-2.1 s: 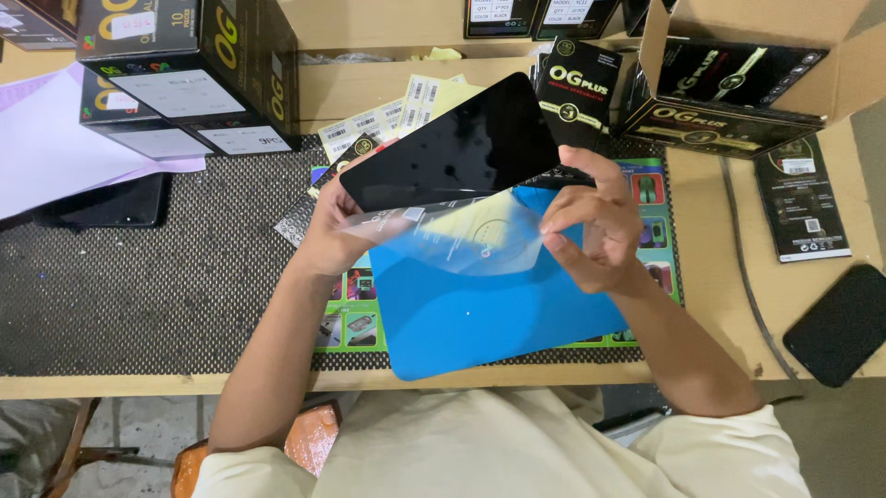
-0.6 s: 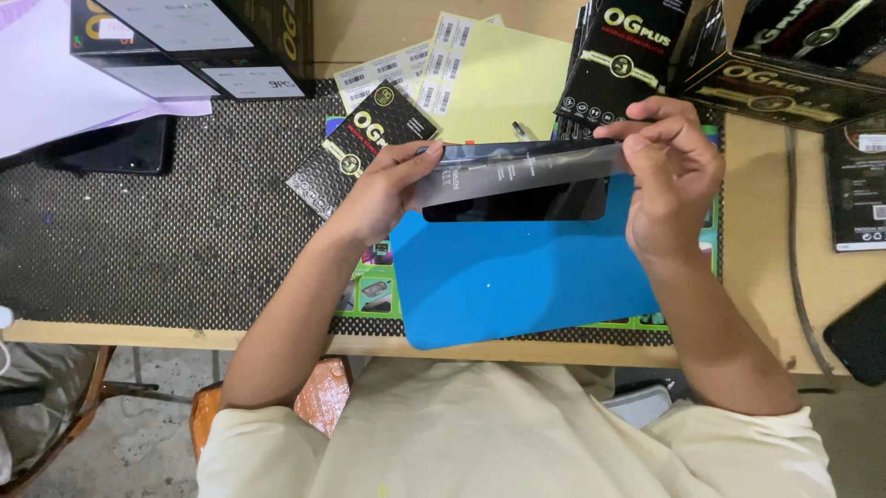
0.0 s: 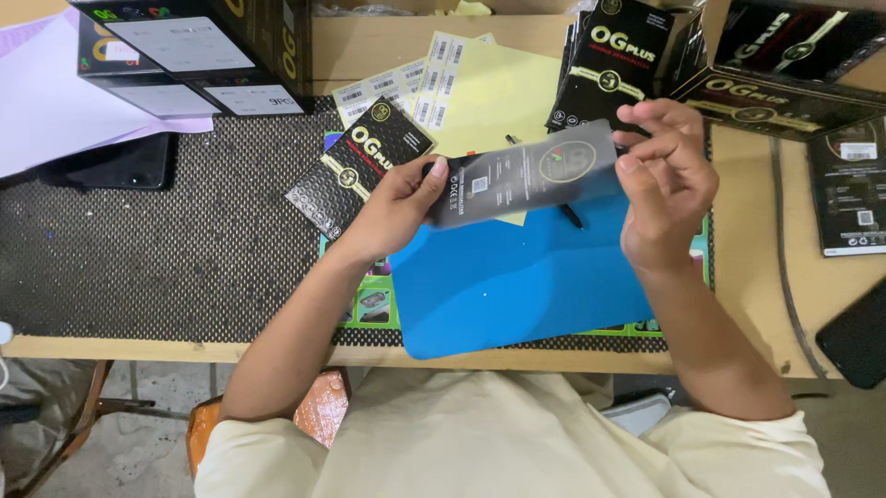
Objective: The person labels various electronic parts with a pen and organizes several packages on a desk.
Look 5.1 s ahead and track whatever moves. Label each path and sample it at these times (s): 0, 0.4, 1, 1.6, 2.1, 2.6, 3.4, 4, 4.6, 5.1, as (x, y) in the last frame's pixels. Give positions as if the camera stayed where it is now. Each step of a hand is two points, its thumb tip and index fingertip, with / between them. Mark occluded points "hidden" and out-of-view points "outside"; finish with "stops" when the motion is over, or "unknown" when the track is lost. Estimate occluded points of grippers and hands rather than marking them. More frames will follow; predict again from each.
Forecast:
phone display panel with orange flex cable: (515, 174) (497, 107) (499, 109) (506, 131) (506, 127) (508, 134) (548, 195) (527, 197) (354, 77) (357, 80)
clear printed protective film: (523, 174) (518, 171) (531, 179) (517, 140) (509, 127) (511, 134) (548, 195) hidden hidden hidden
left hand: (440, 167)/(460, 181) (451, 192)/(439, 116) (458, 204)/(437, 114) (467, 211)/(457, 123) (454, 187)/(449, 116) (464, 196)/(458, 125) (461, 206)/(495, 184) (497, 237)/(522, 221) (370, 124)/(355, 84) (367, 121)/(353, 84)
right hand: (621, 154)/(626, 169) (635, 158)/(633, 155) (655, 150)/(653, 156) (682, 103)/(669, 99) (505, 247)/(481, 206) (550, 179)/(538, 130) (614, 179)/(632, 163) (577, 154)/(576, 154) (451, 109)/(442, 99) (452, 100)/(437, 103)

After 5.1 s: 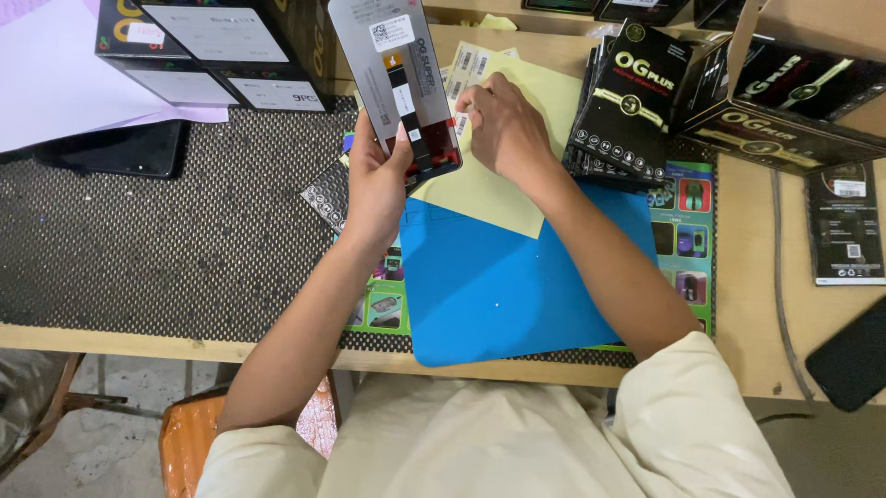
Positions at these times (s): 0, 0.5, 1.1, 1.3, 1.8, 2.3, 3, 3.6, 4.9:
phone display panel with orange flex cable: (396, 86) (401, 83) (508, 144) (538, 170) (564, 220) (549, 227) (489, 211) (518, 217) (515, 232)
black and clear pen: (590, 209) (590, 209) (590, 209) (590, 209) hidden hidden (569, 197) (647, 230) (597, 221)
small white barcode sticker: (461, 122) (464, 124) (561, 189) (603, 183) (571, 213) (548, 217) (487, 199) (513, 199) (504, 229)
left hand: (404, 127)/(390, 89) (407, 128)/(394, 89) (531, 235)/(511, 165) (547, 261)/(539, 203) (539, 272)/(559, 238) (549, 256)/(551, 223) (511, 196)/(486, 159) (505, 202)/(508, 182) (526, 228)/(510, 202)
right hand: (479, 111)/(464, 113) (473, 142)/(466, 114) (572, 189)/(578, 187) (617, 184)/(624, 179) (580, 209)/(599, 206) (570, 210)/(580, 194) (579, 227)/(578, 207) (593, 207)/(601, 195) (531, 198)/(552, 219)

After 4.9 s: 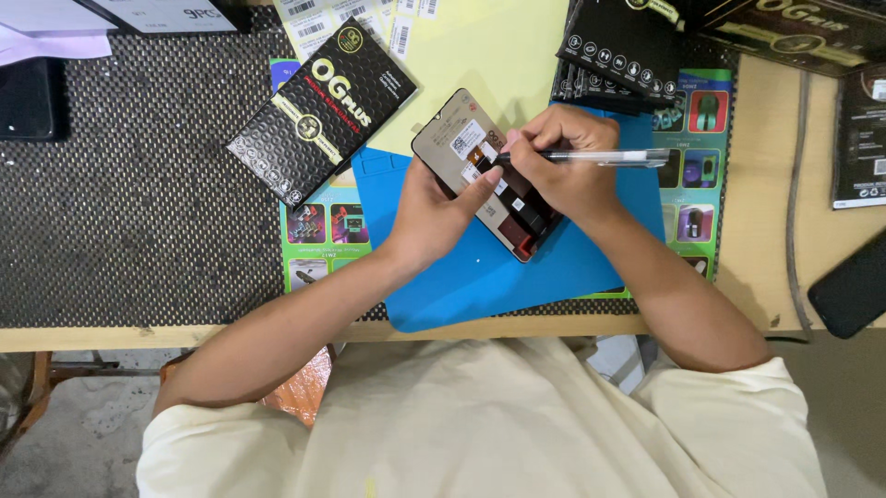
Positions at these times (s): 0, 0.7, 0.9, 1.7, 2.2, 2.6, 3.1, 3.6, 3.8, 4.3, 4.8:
phone display panel with orange flex cable: (487, 174) (486, 174) (486, 173) (486, 173) (492, 175) (499, 185) (516, 204) (582, 108) (596, 84) (625, 53) hidden
black OG Plus bubble sleeve: (323, 112) (323, 112) (323, 112) (323, 112) (323, 112) (323, 112) (323, 112) (334, 118) (332, 117) (411, 145) (403, 154)
black and clear pen: (584, 158) (585, 157) (584, 157) (585, 160) (632, 132) (534, 139) (531, 158) (527, 181) stops
small white barcode sticker: (473, 172) (474, 171) (473, 171) (473, 170) (483, 169) (499, 177) (522, 189) (600, 95) (624, 65) (659, 46) hidden
left hand: (499, 169)/(479, 136) (499, 170)/(477, 137) (499, 170)/(476, 137) (499, 169)/(478, 138) (498, 173)/(493, 145) (509, 171)/(499, 138) (513, 182)/(516, 153) (424, 136)/(355, 36) (424, 155)/(354, 43) (511, 185)/(450, 86) (498, 182)/(467, 99)
right hand: (504, 131)/(530, 157) (504, 131)/(531, 158) (508, 130)/(532, 157) (507, 127)/(534, 159) (566, 107)/(582, 138) (526, 155)/(530, 126) (550, 140)/(529, 100) (665, 94)/(683, 23) (691, 77)/(728, 3) (715, 80)/(789, 19) (494, 192)/(508, 134)

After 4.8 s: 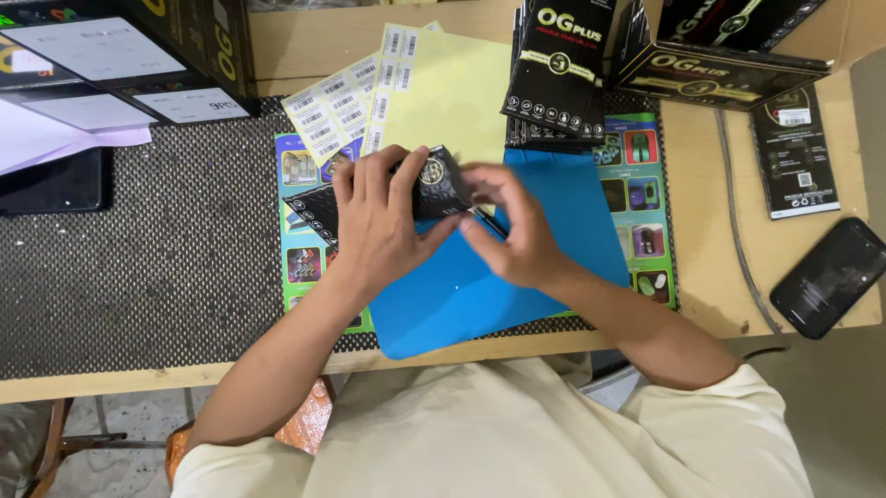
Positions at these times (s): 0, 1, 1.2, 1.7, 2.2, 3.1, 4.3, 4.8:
black OG Plus bubble sleeve: (381, 196) (564, 131) (722, 73) (749, 25) (741, 12) stops
black OG Plus bubble sleeve: (559, 58) (559, 58) (559, 58) (559, 58) (564, 51) (421, 157) (433, 193) (428, 178)
left hand: (463, 215)/(424, 148) (429, 194)/(423, 170) (413, 170)/(408, 155) (418, 177)/(418, 160) (441, 197)/(434, 173) (437, 208)/(396, 121) (436, 210)/(437, 139) (430, 198)/(423, 122)
right hand: (459, 222)/(465, 174) (582, 158)/(608, 130) (728, 99)/(754, 99) (708, 42)/(712, 7) (563, 101)/(618, 77) (472, 198)/(472, 181) (508, 178)/(495, 170) (646, 86)/(621, 91)

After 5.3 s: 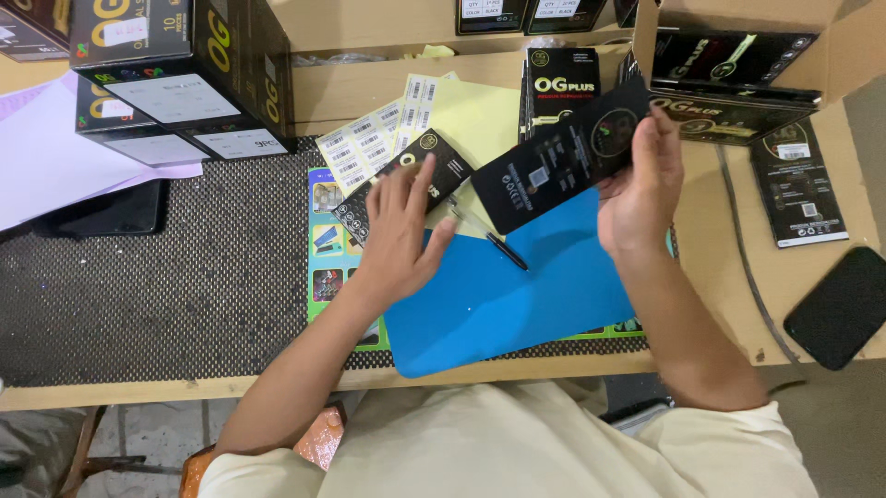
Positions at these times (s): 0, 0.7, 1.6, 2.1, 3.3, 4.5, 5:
black phone display panel: (568, 155) (475, 170) (504, 195) (428, 110) (457, 119) (433, 108) (489, 184)
clear printed protective film: (568, 155) (475, 170) (495, 204) (448, 205) (453, 229) (461, 195) (498, 184)
left hand: (457, 220)/(435, 159) (423, 189)/(431, 180) (472, 239)/(477, 192) (417, 191)/(405, 156) (413, 220)/(381, 146) (412, 196)/(381, 138) (442, 220)/(438, 161)
right hand: (655, 128)/(647, 116) (556, 170)/(559, 146) (519, 197)/(521, 205) (510, 232)/(510, 229) (533, 219)/(536, 221) (543, 190)/(542, 195) (590, 167)/(597, 176)

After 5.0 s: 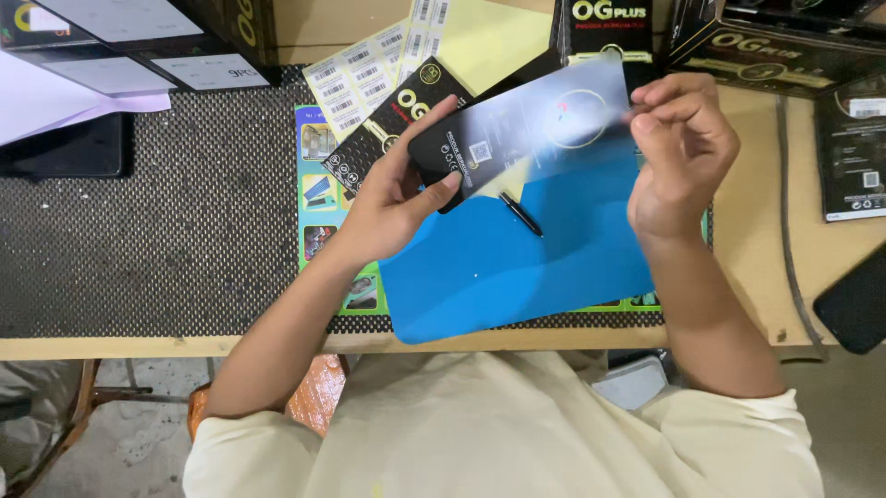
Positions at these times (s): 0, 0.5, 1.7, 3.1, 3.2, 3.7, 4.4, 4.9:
black phone display panel: (515, 133) (501, 179) (516, 174) (494, 72) (489, 70) (502, 98) (509, 104) (507, 110)
clear printed protective film: (526, 133) (520, 165) (533, 160) (535, 181) (533, 181) (534, 147) (535, 132) (509, 112)
left hand: (456, 175)/(454, 100) (440, 168)/(471, 134) (447, 160)/(445, 195) (443, 191)/(430, 114) (447, 185)/(433, 111) (465, 195)/(455, 127) (474, 200)/(470, 131) (466, 193)/(462, 128)
right hand: (640, 115)/(646, 127) (629, 115)/(627, 123) (647, 123)/(647, 136) (661, 139)/(657, 140) (672, 133)/(662, 139) (678, 124)/(666, 139) (674, 103)/(662, 127) (693, 78)/(685, 78)

